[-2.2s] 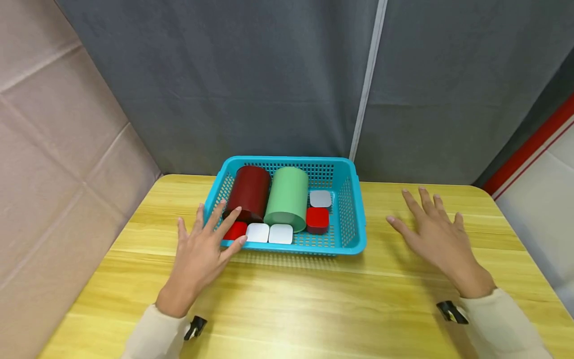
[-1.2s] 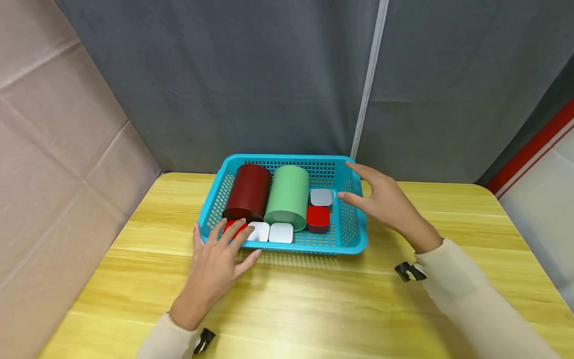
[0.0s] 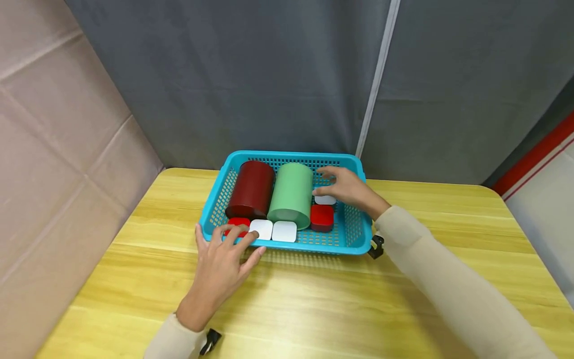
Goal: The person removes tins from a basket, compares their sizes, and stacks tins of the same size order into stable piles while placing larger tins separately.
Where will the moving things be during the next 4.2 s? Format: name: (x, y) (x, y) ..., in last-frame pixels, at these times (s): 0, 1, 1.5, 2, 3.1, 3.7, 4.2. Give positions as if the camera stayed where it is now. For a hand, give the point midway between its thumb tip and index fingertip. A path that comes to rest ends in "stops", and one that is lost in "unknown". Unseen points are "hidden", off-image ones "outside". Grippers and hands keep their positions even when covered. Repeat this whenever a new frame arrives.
small gray square tin: (325, 199) (322, 195) (321, 196) (321, 196) (322, 193) (329, 184) (349, 176)
right hand: (315, 182) (317, 191) (316, 196) (318, 195) (321, 192) (327, 181) (345, 173)

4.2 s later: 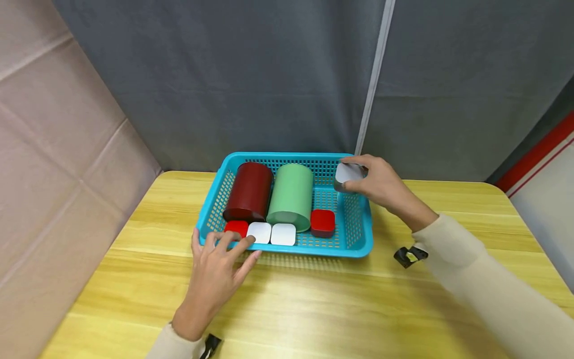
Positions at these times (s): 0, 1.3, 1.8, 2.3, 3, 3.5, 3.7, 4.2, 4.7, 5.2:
small gray square tin: (347, 177) (389, 180) (392, 190) (389, 195) stops
right hand: (344, 173) (389, 175) (392, 186) (390, 191) (390, 191) (390, 183) (390, 180) (380, 175) (368, 175) (345, 181)

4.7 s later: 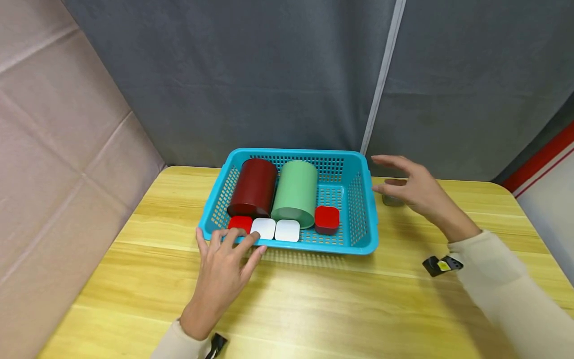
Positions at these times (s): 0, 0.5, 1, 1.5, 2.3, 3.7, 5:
small red square tin: (326, 220) (326, 220) (326, 220) (326, 220) (325, 220) (324, 217) (354, 192)
right hand: (374, 173) (352, 178) (331, 190) (323, 198) (317, 209) (320, 216) (349, 189)

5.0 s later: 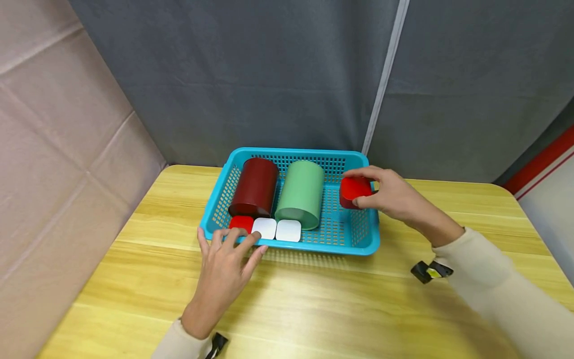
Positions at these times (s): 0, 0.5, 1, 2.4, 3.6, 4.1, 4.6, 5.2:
small red square tin: (355, 192) (386, 181) (399, 178) (402, 183) stops
right hand: (351, 189) (386, 176) (399, 174) (402, 178) (402, 168) (391, 157) (371, 143) (319, 141)

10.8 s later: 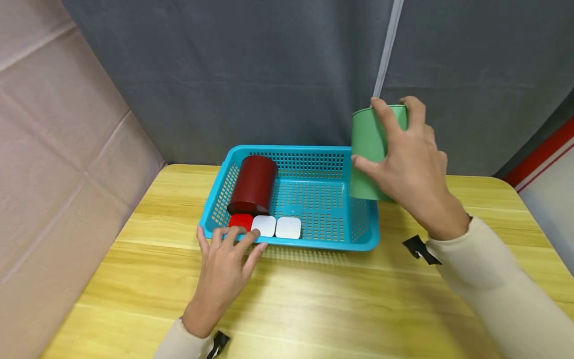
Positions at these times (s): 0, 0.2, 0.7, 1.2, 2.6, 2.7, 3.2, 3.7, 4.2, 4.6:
large green cylindrical tin: (379, 154) (402, 155) (443, 161) (464, 179) (467, 182) (466, 182) (467, 182) (465, 180) stops
right hand: (365, 125) (389, 125) (438, 131) (464, 152) (466, 164) (465, 164) (461, 168) (460, 170) (462, 169) (465, 168)

